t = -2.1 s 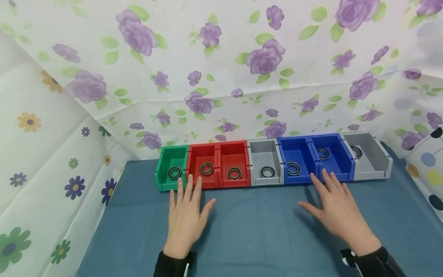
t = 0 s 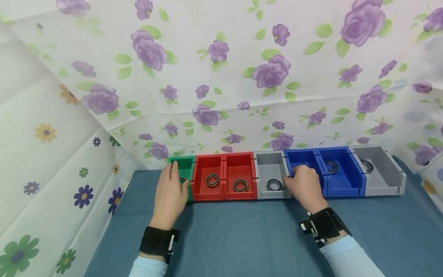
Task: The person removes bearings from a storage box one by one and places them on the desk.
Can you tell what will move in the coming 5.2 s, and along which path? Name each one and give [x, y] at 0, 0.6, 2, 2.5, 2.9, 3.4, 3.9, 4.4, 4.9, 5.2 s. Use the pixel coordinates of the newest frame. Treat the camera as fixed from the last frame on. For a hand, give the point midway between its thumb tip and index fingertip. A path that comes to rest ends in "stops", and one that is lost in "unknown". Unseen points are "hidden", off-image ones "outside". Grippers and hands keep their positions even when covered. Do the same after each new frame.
black and silver ring bearing: [181, 184] [181, 184] [183, 181] [180, 178] [178, 175] [169, 183] [167, 204] [171, 214] stops
left hand: [181, 171] [185, 173] [185, 184] [182, 174] [181, 171] [175, 179] [174, 199] [176, 211] stops

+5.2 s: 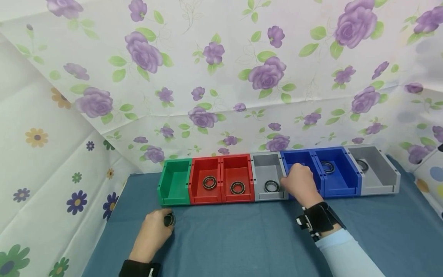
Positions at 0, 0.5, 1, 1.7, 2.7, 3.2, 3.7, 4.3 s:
black and silver ring bearing: [210, 182] [210, 182] [210, 182] [210, 182] [211, 183] [211, 182] [211, 182] [207, 173]
left hand: [172, 216] [177, 196] [197, 173] [208, 172] [215, 178] [214, 180] [213, 182] [208, 169]

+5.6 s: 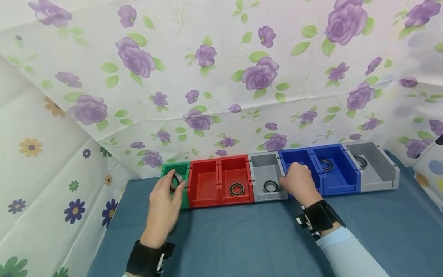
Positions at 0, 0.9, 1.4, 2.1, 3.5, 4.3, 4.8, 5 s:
black and silver ring bearing: [176, 182] [183, 209] [191, 219] [190, 221] hidden [188, 222] stops
left hand: [180, 176] [189, 204] [194, 213] [193, 215] [197, 191] [227, 170] [236, 172] [239, 176]

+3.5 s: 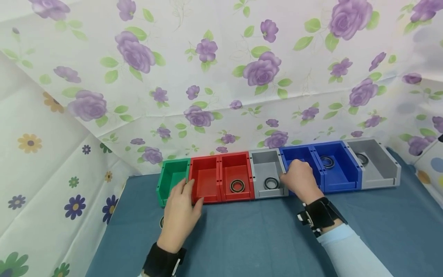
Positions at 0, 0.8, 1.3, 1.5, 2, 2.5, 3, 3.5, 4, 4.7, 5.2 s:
black and silver ring bearing: [237, 185] [237, 185] [237, 185] [237, 185] [238, 183] [240, 181] [240, 182] [240, 183] [239, 181] [225, 171] [215, 179]
left hand: [197, 188] [228, 167] [237, 169] [240, 173] [243, 177] [243, 184] [242, 184] [242, 184] [240, 177] [228, 167] [217, 176]

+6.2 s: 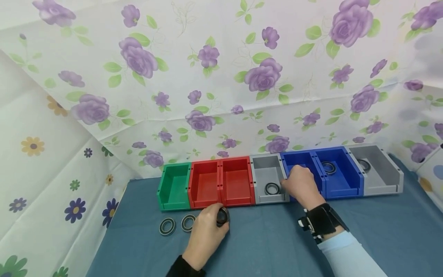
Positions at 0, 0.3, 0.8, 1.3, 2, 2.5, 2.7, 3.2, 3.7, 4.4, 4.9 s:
left hand: [223, 212] [223, 214] [221, 217] [221, 218] [221, 221] [227, 207] [234, 198] [259, 184] [272, 179] [278, 183] [277, 185]

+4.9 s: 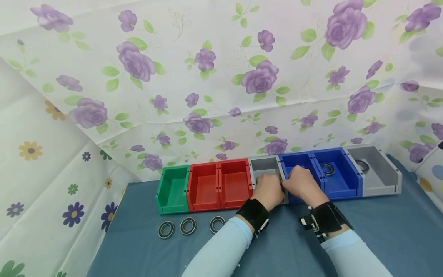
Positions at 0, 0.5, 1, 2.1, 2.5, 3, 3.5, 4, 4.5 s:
black and silver ring bearing: hidden hidden hidden [258, 175] [244, 175] [236, 186] [239, 207] [245, 220] [245, 223]
left hand: [276, 187] [275, 187] [274, 187] [259, 170] [247, 171] [239, 183] [242, 203] [247, 215] [246, 221]

